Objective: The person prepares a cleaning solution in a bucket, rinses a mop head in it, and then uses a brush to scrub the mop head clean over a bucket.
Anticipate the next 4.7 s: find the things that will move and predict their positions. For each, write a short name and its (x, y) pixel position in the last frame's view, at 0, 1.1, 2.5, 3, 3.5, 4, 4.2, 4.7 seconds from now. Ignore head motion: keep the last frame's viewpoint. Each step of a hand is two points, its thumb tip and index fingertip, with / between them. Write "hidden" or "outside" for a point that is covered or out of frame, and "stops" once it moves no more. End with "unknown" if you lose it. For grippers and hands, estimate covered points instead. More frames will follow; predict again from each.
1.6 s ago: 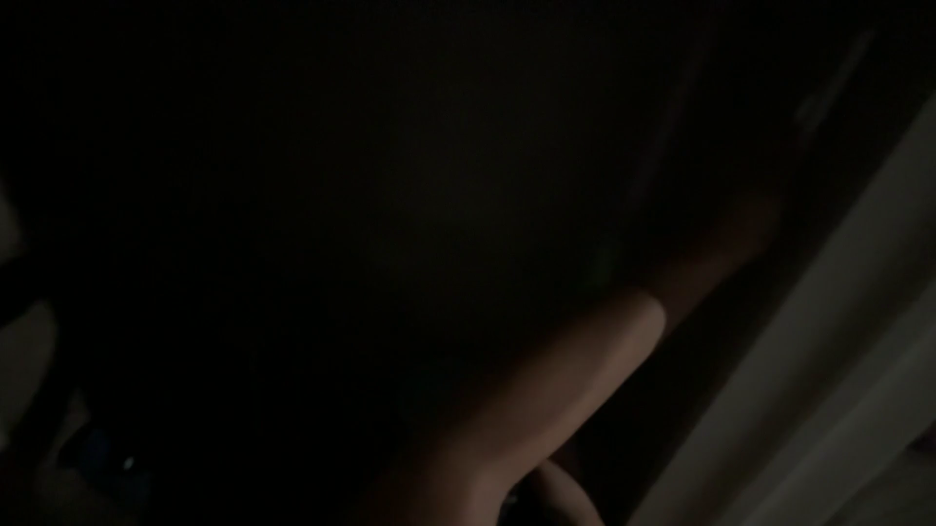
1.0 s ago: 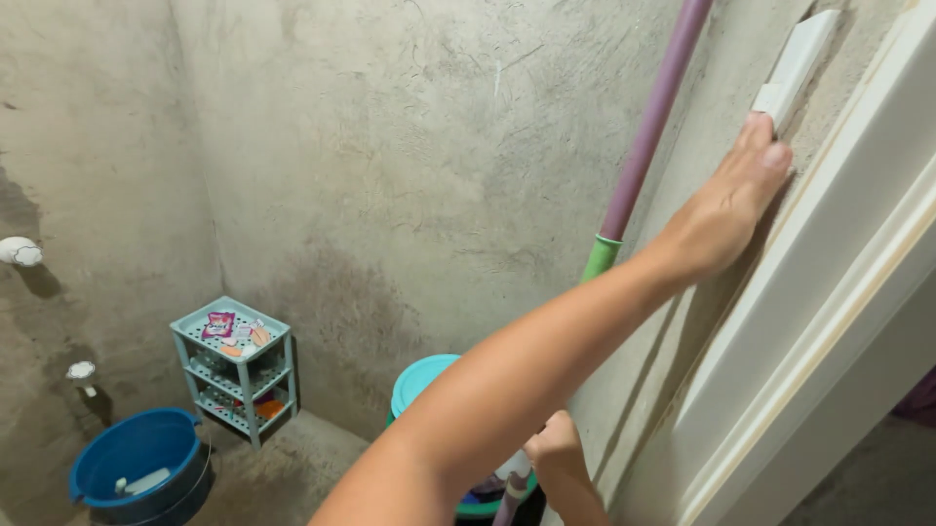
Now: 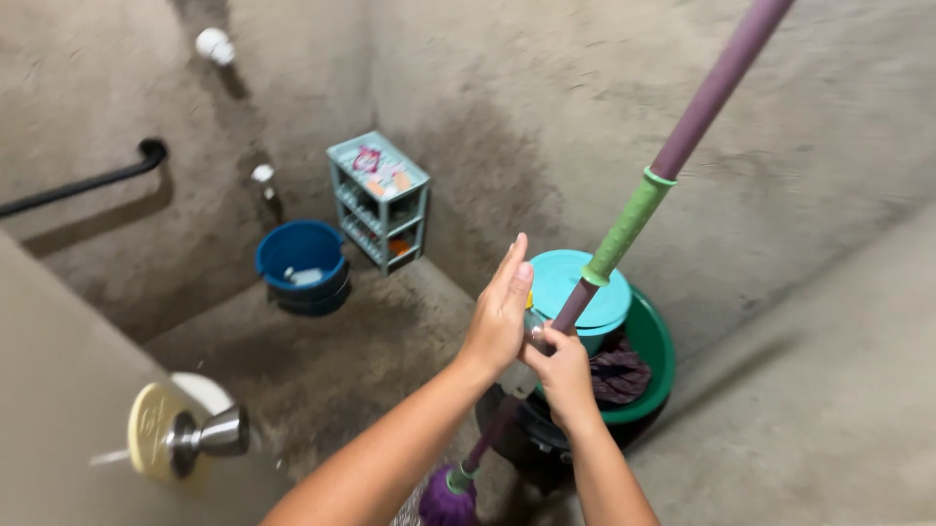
purple mop with green grip: (600, 272) (420, 134) (406, 110) (422, 125) (417, 136) (409, 145) (403, 143) (347, 148)
clear bottle with yellow cap: (519, 365) (387, 190) (353, 124) (358, 132) (345, 123) (345, 133) stops
left hand: (524, 266)/(521, 237) (377, 141)/(367, 153) (358, 126)/(346, 131) (363, 133)/(354, 133) (351, 127)/(344, 125) (351, 143)/(340, 141) (353, 169)/(339, 167) (321, 206)/(304, 212)
right hand: (517, 345)/(525, 344) (387, 197)/(388, 194) (383, 150)/(381, 145) (398, 151)/(397, 149) (390, 157)/(389, 157) (386, 168)/(382, 168) (382, 168)/(378, 168) (344, 180)/(336, 182)

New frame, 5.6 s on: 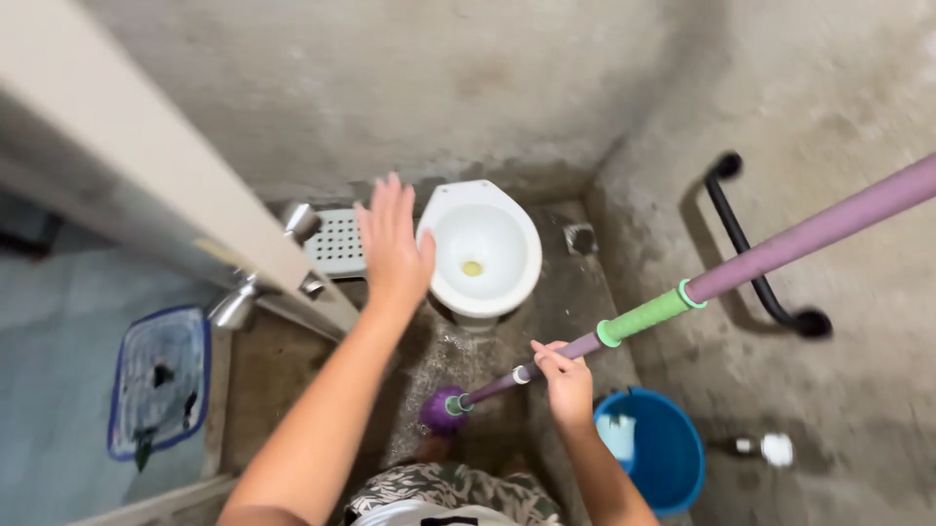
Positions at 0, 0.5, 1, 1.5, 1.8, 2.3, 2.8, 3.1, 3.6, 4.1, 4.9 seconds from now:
purple mop with green grip: (611, 333) (557, 274) (418, 283) (222, 311) (111, 326) (73, 312) (181, 285) (369, 264) (673, 342) (792, 498) outside
cream door with metal knob: (161, 205) (152, 242) outside outside outside outside outside outside outside hidden hidden
left hand: (427, 234)/(408, 192) (330, 246)/(275, 206) (162, 383)/(80, 375) outside outside outside (109, 401)/(32, 398) (307, 349)/(277, 316) (516, 350)/(516, 312) (642, 408)/(659, 381) (684, 459)/(702, 451)
right hand: (542, 358)/(537, 346) (503, 315)/(493, 308) (410, 316)/(398, 315) (288, 333)/(282, 335) (226, 347)/(219, 346) (200, 341)/(196, 341) (262, 324)/(256, 323) (376, 308)/(369, 306) (594, 354)/(587, 350) (697, 463)/(697, 464) outside

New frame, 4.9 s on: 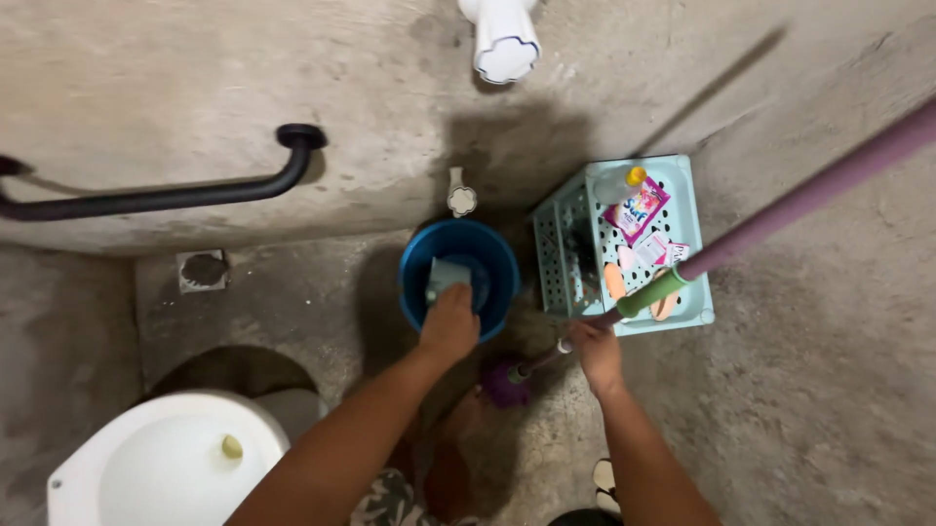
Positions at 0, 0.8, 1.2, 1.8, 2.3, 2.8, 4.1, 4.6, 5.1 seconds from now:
purple mop with green grip: (629, 307) (618, 253) stops
left hand: (475, 314)/(467, 284) (469, 198)/(467, 190) (470, 202)/(468, 194) (451, 225)/(452, 231) (458, 212)/(461, 218) (446, 219)/(452, 223) (560, 248)/(554, 227) (563, 239)/(556, 218) (558, 249)/(551, 229)
right hand: (575, 325)/(573, 330) (563, 290)/(564, 283) (529, 303)/(528, 297) (485, 254)/(483, 247) (468, 222)/(459, 228) (449, 219)/(444, 223) (612, 270)/(616, 265) (621, 221)/(628, 224) (638, 231)/(644, 229)

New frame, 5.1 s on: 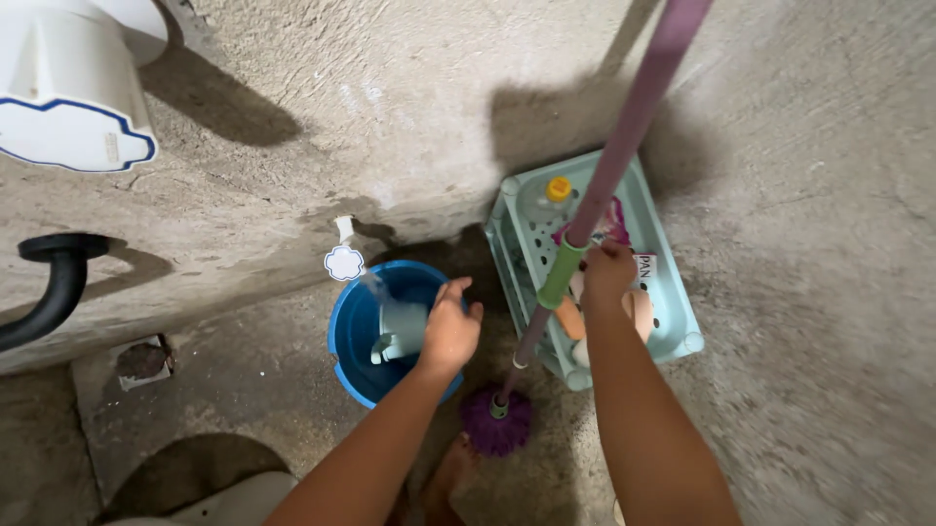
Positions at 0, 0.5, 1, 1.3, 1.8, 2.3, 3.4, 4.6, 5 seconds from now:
pink Surf detergent sachet: (600, 228) (595, 368) outside outside outside outside outside outside outside
left hand: (477, 304)/(466, 278) (530, 369)/(530, 353) outside/(568, 513) outside outside (451, 445)/(448, 428) outside outside outside
right hand: (591, 248)/(600, 242) (589, 393)/(606, 387) outside/(567, 496) outside outside (525, 494)/(501, 488) outside outside outside

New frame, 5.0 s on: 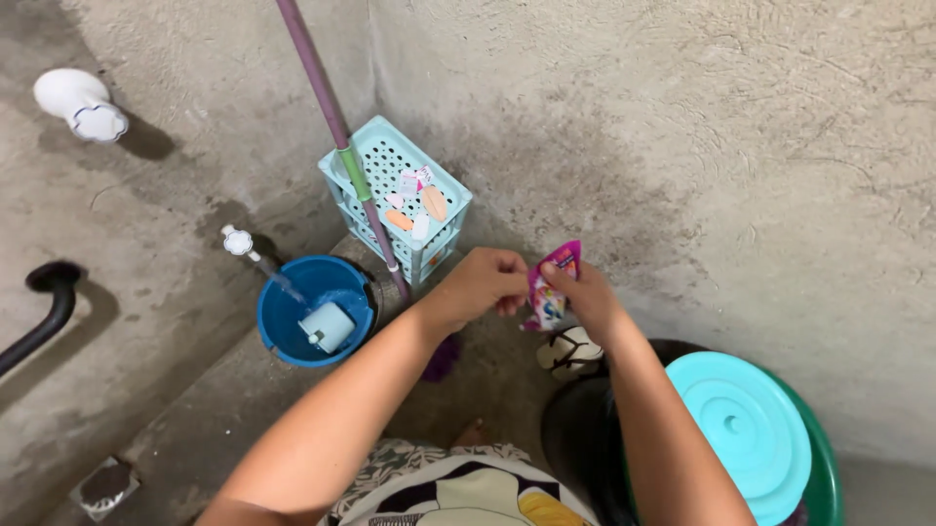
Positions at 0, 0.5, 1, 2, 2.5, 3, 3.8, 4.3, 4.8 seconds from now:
pink Surf detergent sachet: (551, 288) (447, 291) (396, 326) (411, 339) (412, 328) (416, 336) (421, 337) (439, 334) (441, 317)
left hand: (525, 283)/(524, 291) (443, 269)/(442, 278) (405, 292)/(402, 303) (412, 305)/(413, 313) (420, 297)/(418, 308) (421, 300)/(421, 313) (427, 314)/(418, 320) (433, 298)/(428, 307) (437, 287)/(433, 293)
right hand: (546, 267)/(539, 280) (468, 262)/(478, 234) (415, 293)/(410, 291) (423, 303)/(425, 301) (430, 295)/(425, 295) (428, 301)/(431, 304) (438, 305)/(436, 305) (449, 286)/(444, 285) (441, 290)/(423, 304)

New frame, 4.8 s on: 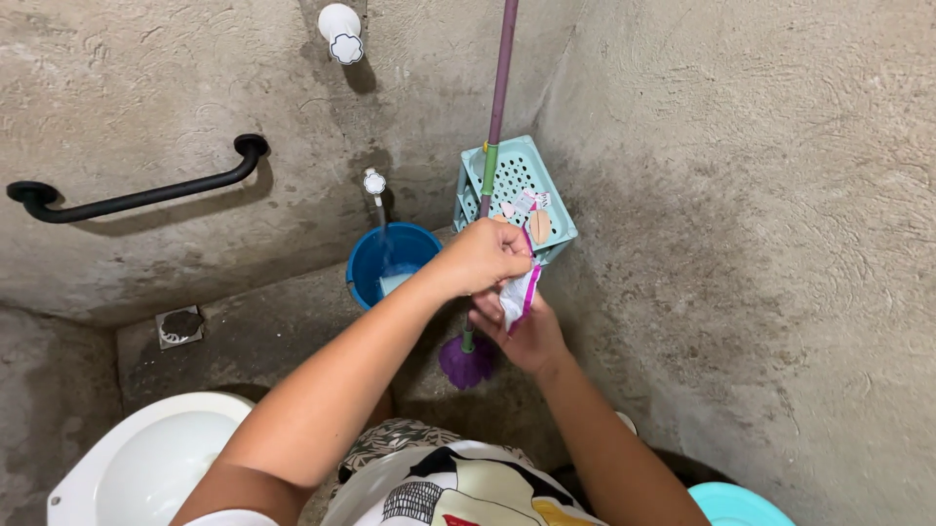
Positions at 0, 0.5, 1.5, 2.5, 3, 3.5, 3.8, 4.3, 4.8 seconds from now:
pink Surf detergent sachet: (518, 289) (535, 250) (537, 169) (501, 186) (474, 177) stops
left hand: (526, 265)/(520, 268) (507, 235)/(506, 233) (535, 173)/(533, 175) (460, 191)/(461, 192) (422, 244)/(422, 250) (393, 222)/(392, 223) (390, 215)/(392, 215) stops
right hand: (522, 280)/(501, 283) (565, 258)/(545, 253) (519, 214)/(521, 200) (498, 198)/(502, 193) (459, 244)/(458, 238) (373, 195)/(377, 173) (373, 192)/(368, 178) (379, 191)/(367, 181) (383, 183)/(369, 173)

